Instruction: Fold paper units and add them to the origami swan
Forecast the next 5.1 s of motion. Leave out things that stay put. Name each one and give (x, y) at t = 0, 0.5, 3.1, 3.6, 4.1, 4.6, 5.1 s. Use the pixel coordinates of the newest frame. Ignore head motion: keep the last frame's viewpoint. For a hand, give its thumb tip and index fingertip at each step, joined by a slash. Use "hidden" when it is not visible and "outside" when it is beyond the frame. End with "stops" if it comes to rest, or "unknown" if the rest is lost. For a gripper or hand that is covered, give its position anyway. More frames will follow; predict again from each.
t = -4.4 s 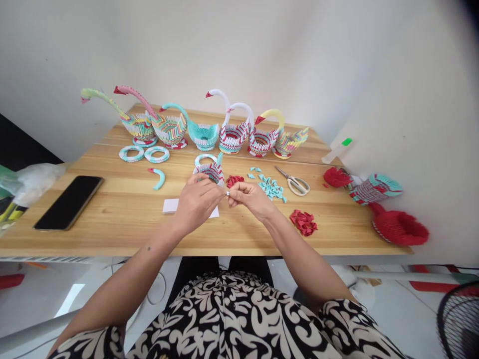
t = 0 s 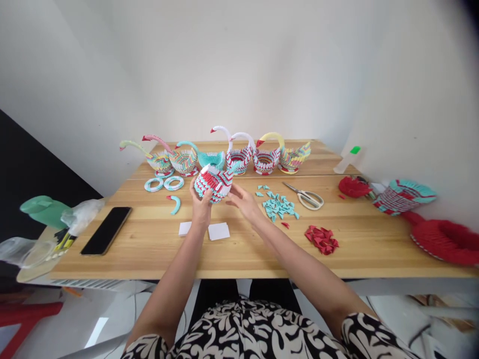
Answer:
white paper slip: hidden hidden (218, 231) (221, 231) (228, 224) (239, 204) (240, 201)
left hand: (210, 188)/(195, 175) (219, 186)/(209, 170) unknown
right hand: (228, 192)/(225, 181) (227, 179)/(222, 169) (222, 236)/(226, 238) (225, 234)/(229, 236) (234, 224)/(230, 221) (244, 200)/(242, 191) (244, 203)/(243, 204)

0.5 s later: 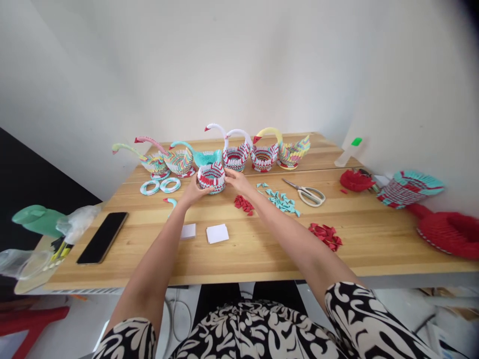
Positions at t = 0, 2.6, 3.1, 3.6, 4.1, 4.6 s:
white paper slip: hidden (215, 234) (218, 234) (225, 227) (235, 206) (237, 203)
right hand: (223, 179)/(217, 168) (219, 240)/(224, 241) (222, 237)/(227, 239) (231, 227)/(227, 223) (241, 202)/(238, 192) (241, 204)/(240, 205)

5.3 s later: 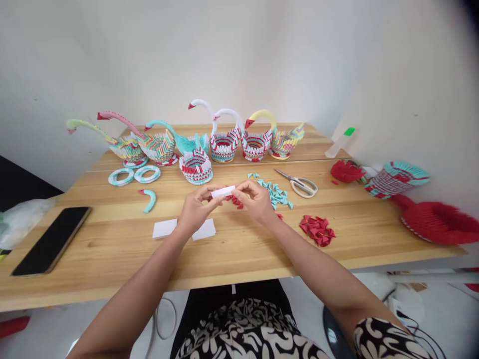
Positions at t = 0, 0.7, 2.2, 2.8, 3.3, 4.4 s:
left hand: (226, 198)/(222, 191) (228, 198)/(225, 196) (229, 198)/(224, 203) (217, 188)/(215, 196) (220, 191)/(219, 202) (226, 201)/(226, 210)
right hand: (233, 192)/(236, 195) (233, 191)/(233, 187) (229, 194)/(232, 198) (230, 195)/(234, 200) (235, 190)/(231, 186) (231, 196)/(228, 189)

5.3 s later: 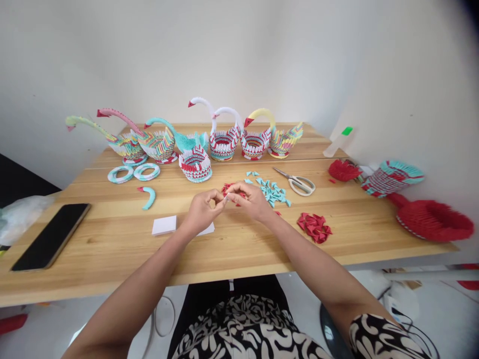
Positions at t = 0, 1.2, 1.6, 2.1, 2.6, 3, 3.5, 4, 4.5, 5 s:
white paper slip: (225, 198) (225, 189) (222, 189) (222, 189) (226, 191) (222, 188) (225, 194) stops
left hand: (227, 198)/(222, 206) (224, 192)/(220, 192) (222, 190)/(223, 197) (223, 193)/(224, 199) (225, 195)/(226, 201) (225, 193)/(222, 197) stops
right hand: (228, 194)/(228, 195) (231, 192)/(227, 191) (232, 193)/(227, 200) (229, 193)/(228, 195) (229, 191)/(229, 189) (228, 192)/(225, 181) (229, 191)/(228, 191) (229, 192)/(226, 194) (233, 195)/(224, 199) (234, 185)/(227, 192)

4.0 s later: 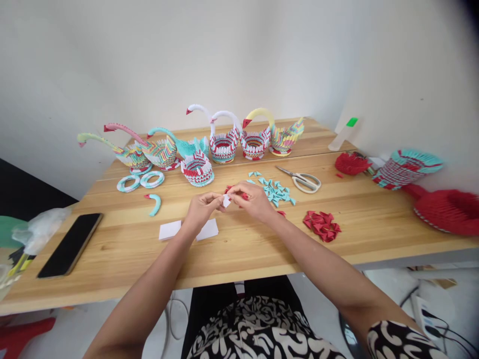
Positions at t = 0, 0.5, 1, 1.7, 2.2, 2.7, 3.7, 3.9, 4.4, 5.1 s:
white paper slip: (226, 200) (225, 200) (226, 200) (237, 204) (227, 191) (226, 197) (225, 198) (225, 199) (225, 198) (221, 198)
left hand: (227, 198)/(226, 202) (225, 197)/(223, 202) (226, 196)/(223, 201) (237, 208)/(232, 213) (228, 197)/(225, 203) (221, 192)/(225, 203) (224, 196)/(223, 201) (225, 196)/(225, 202) (225, 196)/(224, 202) (223, 195)/(221, 203)

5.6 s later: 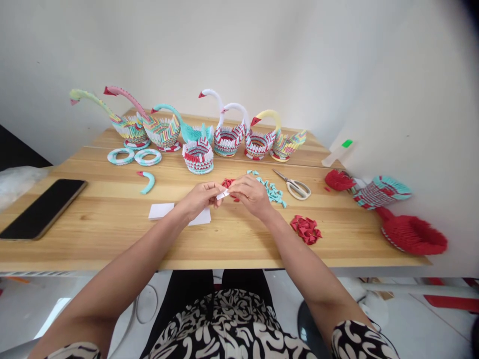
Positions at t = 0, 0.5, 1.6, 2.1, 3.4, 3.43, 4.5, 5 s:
white paper slip: (223, 193) (225, 188) (230, 189) (227, 190) (229, 188) (228, 188) stops

